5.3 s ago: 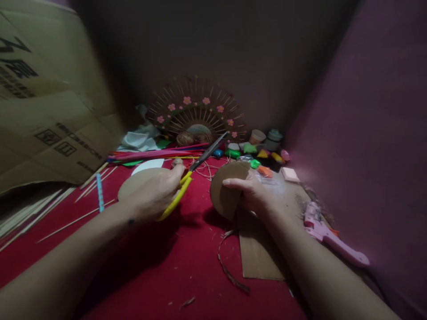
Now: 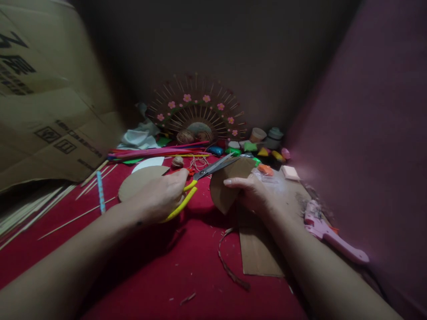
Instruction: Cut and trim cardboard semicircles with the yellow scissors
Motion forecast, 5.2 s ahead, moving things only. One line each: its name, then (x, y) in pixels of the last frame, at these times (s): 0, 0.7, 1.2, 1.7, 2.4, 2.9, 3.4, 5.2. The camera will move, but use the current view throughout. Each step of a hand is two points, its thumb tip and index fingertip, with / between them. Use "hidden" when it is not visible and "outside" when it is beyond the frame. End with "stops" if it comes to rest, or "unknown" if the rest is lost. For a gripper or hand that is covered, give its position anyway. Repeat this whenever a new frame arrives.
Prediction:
corrugated cardboard semicircle: (229, 181) (230, 183) (230, 183) (230, 184) (228, 196) stops
right hand: (226, 182)/(227, 176) (228, 183)/(227, 173) (227, 184)/(227, 172) (227, 186)/(224, 173) (226, 205)/(219, 183) (226, 207)/(218, 181) (227, 205)/(220, 184) (224, 208)/(219, 191)

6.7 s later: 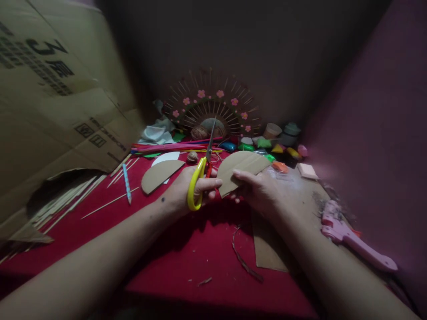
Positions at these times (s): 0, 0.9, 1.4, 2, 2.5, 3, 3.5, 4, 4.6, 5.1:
yellow-handled scissors: (206, 162) (217, 175) (216, 174) (215, 174) (212, 170) (213, 173) (212, 174) (206, 162) (212, 174) (211, 173)
corrugated cardboard semicircle: (240, 170) (262, 154) (261, 156) (260, 156) (259, 157) (257, 157) stops
left hand: (226, 181)/(218, 176) (212, 187)/(208, 188) (209, 187)/(206, 186) (209, 186)/(205, 186) (207, 182)/(203, 183) (206, 187)/(203, 185) (202, 189)/(201, 185) (205, 177)/(201, 177) (209, 184)/(203, 185) (207, 186)/(202, 185)
right hand: (234, 171)/(230, 170) (253, 155)/(249, 150) (252, 156)/(250, 153) (252, 156)/(250, 154) (251, 158)/(247, 156) (248, 160)/(245, 156) (248, 161)/(246, 158) (248, 161)/(249, 157) (247, 161)/(242, 158) (246, 162)/(244, 156)

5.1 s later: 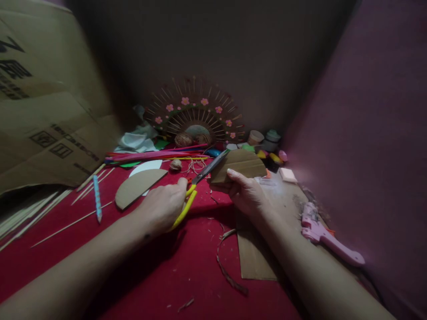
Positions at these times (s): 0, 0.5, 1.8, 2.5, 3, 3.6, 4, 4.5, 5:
yellow-handled scissors: (195, 183) (190, 171) (201, 186) (201, 186) (201, 187) (200, 186) (201, 187) (191, 171) (183, 168)
corrugated cardboard semicircle: (238, 168) (239, 168) (248, 163) (246, 164) (246, 165) (246, 166) (246, 166) (240, 166) (221, 176)
left hand: (190, 197)/(186, 196) (191, 189)/(187, 193) (197, 199)/(192, 200) (198, 200)/(194, 200) (196, 201)/(193, 200) (195, 202)/(192, 200) (196, 203)/(194, 203) (196, 187)/(193, 188) (200, 188)/(194, 175)
right hand: (229, 171)/(227, 165) (230, 170)/(227, 168) (244, 159)/(244, 160) (242, 161)/(241, 160) (242, 161)/(238, 160) (242, 161)/(236, 161) (242, 161)/(237, 158) (235, 165)/(228, 165) (210, 194)/(204, 180)

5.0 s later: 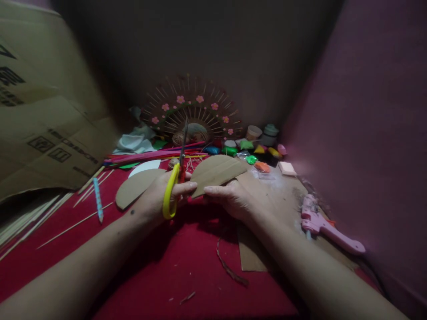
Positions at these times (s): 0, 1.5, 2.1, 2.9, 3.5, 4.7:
yellow-handled scissors: (179, 166) (182, 167) (183, 167) (175, 162) (163, 158) (156, 154)
corrugated cardboard semicircle: (218, 172) (217, 174) (216, 178) (206, 206) (204, 182) (202, 180)
left hand: (198, 184)/(191, 172) (197, 189)/(195, 182) (201, 190)/(196, 182) (198, 184)/(193, 181) (190, 176)/(182, 166) (186, 171)/(179, 168)
right hand: (206, 190)/(200, 177) (219, 175)/(219, 165) (213, 183)/(211, 167) (204, 203)/(196, 194) (211, 191)/(202, 177) (206, 193)/(201, 190)

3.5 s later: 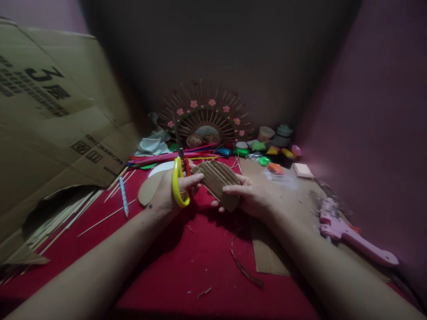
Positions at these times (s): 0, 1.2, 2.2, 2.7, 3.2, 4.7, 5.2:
yellow-handled scissors: (181, 159) (174, 155) (201, 171) (213, 180) stops
corrugated cardboard semicircle: (219, 182) (216, 180) (258, 156) (259, 157) (257, 159) (252, 159) (253, 158)
left hand: (206, 175)/(198, 166) (202, 171)/(194, 168) (204, 182)/(201, 183) (206, 194)/(204, 191) stops
right hand: (225, 191)/(216, 177) (220, 193)/(215, 190) (248, 157)/(240, 157) (250, 155)/(245, 153) (248, 158)/(246, 155) (245, 161)/(243, 158) (245, 162)/(242, 158)

